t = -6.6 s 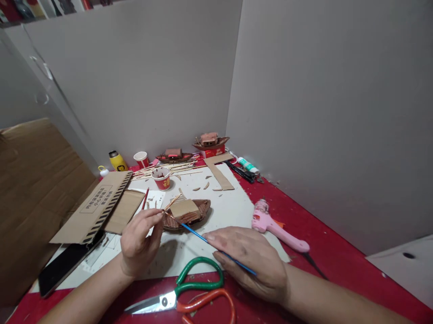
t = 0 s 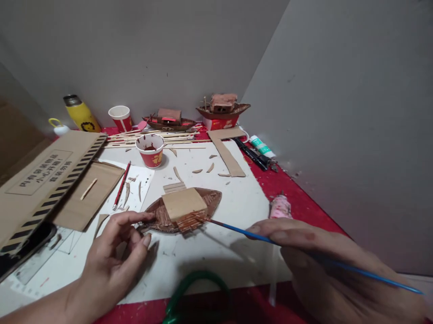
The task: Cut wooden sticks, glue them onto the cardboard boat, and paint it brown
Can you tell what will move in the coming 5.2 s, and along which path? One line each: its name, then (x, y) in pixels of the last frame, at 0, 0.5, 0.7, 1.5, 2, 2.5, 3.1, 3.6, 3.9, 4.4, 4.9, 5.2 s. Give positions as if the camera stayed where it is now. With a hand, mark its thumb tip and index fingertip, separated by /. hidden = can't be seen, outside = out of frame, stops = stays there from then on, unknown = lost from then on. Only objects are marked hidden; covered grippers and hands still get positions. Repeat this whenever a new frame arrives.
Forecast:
blue paintbrush: (308, 253) (300, 238) (321, 239) (296, 238) (305, 240) (309, 245) (303, 224) (275, 225) (266, 224) (256, 232) (248, 240) (242, 245)
left hand: (146, 239)/(146, 218) (162, 237)/(156, 204) (164, 239)/(159, 206) (150, 238)/(155, 232) (166, 239)/(145, 186) (174, 230)/(149, 179) (166, 214)/(144, 177) (165, 213)/(148, 179) (164, 213)/(149, 180) (166, 216)/(149, 181) stops
right hand: (281, 244)/(268, 238) (276, 230)/(277, 231) (289, 229)/(292, 229) (269, 229)/(274, 239) (277, 232)/(280, 239) (280, 231)/(286, 241) (289, 213)/(282, 220) (270, 220)/(256, 220) (259, 216)/(250, 220) (250, 234)/(243, 230) (242, 240)/(232, 236) (242, 246)/(228, 244)

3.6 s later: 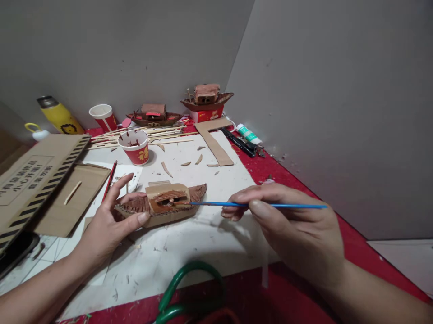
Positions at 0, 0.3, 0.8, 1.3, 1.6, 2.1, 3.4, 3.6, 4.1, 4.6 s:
blue paintbrush: (252, 205) (244, 205) (234, 214) (228, 224) (221, 229) (217, 234) (221, 242) (217, 246) (211, 248) (205, 249)
right hand: (246, 200)/(234, 203) (237, 198)/(229, 203) (230, 218)/(220, 214) (224, 225)/(209, 222) (223, 231)/(205, 230) (222, 239)/(200, 235) (231, 248)/(206, 238) (226, 255)/(204, 246) unknown

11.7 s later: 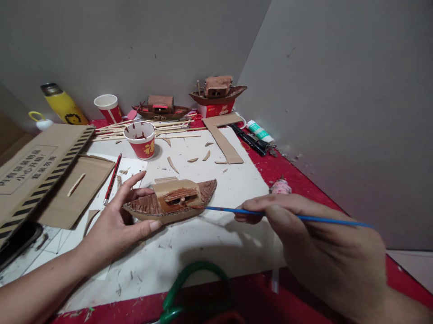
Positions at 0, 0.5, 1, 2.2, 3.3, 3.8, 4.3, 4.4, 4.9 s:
blue paintbrush: (279, 215) (271, 205) (280, 198) hidden (142, 114) (170, 121) (211, 133) (232, 149) (256, 176)
cardboard boat with unpainted roof: (174, 202) (174, 201) (174, 201) (173, 207) (167, 208) (166, 207) (167, 206) (168, 205) (171, 204)
left hand: (161, 220)/(143, 174) (160, 219)/(144, 174) (160, 219)/(143, 174) (157, 221)/(142, 177) (152, 229)/(143, 179) (151, 228)/(142, 178) (152, 222)/(142, 178) (153, 219)/(142, 178) (157, 216)/(141, 175)
right hand: (262, 205)/(249, 216) (262, 194)/(251, 212) (268, 189)/(256, 205) unknown

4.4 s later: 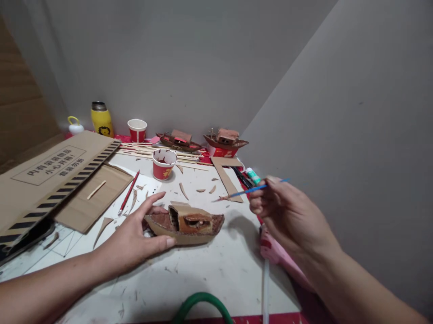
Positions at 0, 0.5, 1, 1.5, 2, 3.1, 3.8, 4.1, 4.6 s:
blue paintbrush: (252, 190) (267, 215) (265, 219) (268, 217) (262, 214) (249, 219) (252, 221) (257, 215) (253, 217)
right hand: (262, 177)/(260, 186) (278, 201)/(272, 211) (276, 204)/(271, 215) (277, 205)/(269, 215) (272, 205)/(263, 212) (257, 211)/(250, 215) (260, 216)/(253, 218) (263, 211)/(258, 213) (264, 209)/(259, 211)

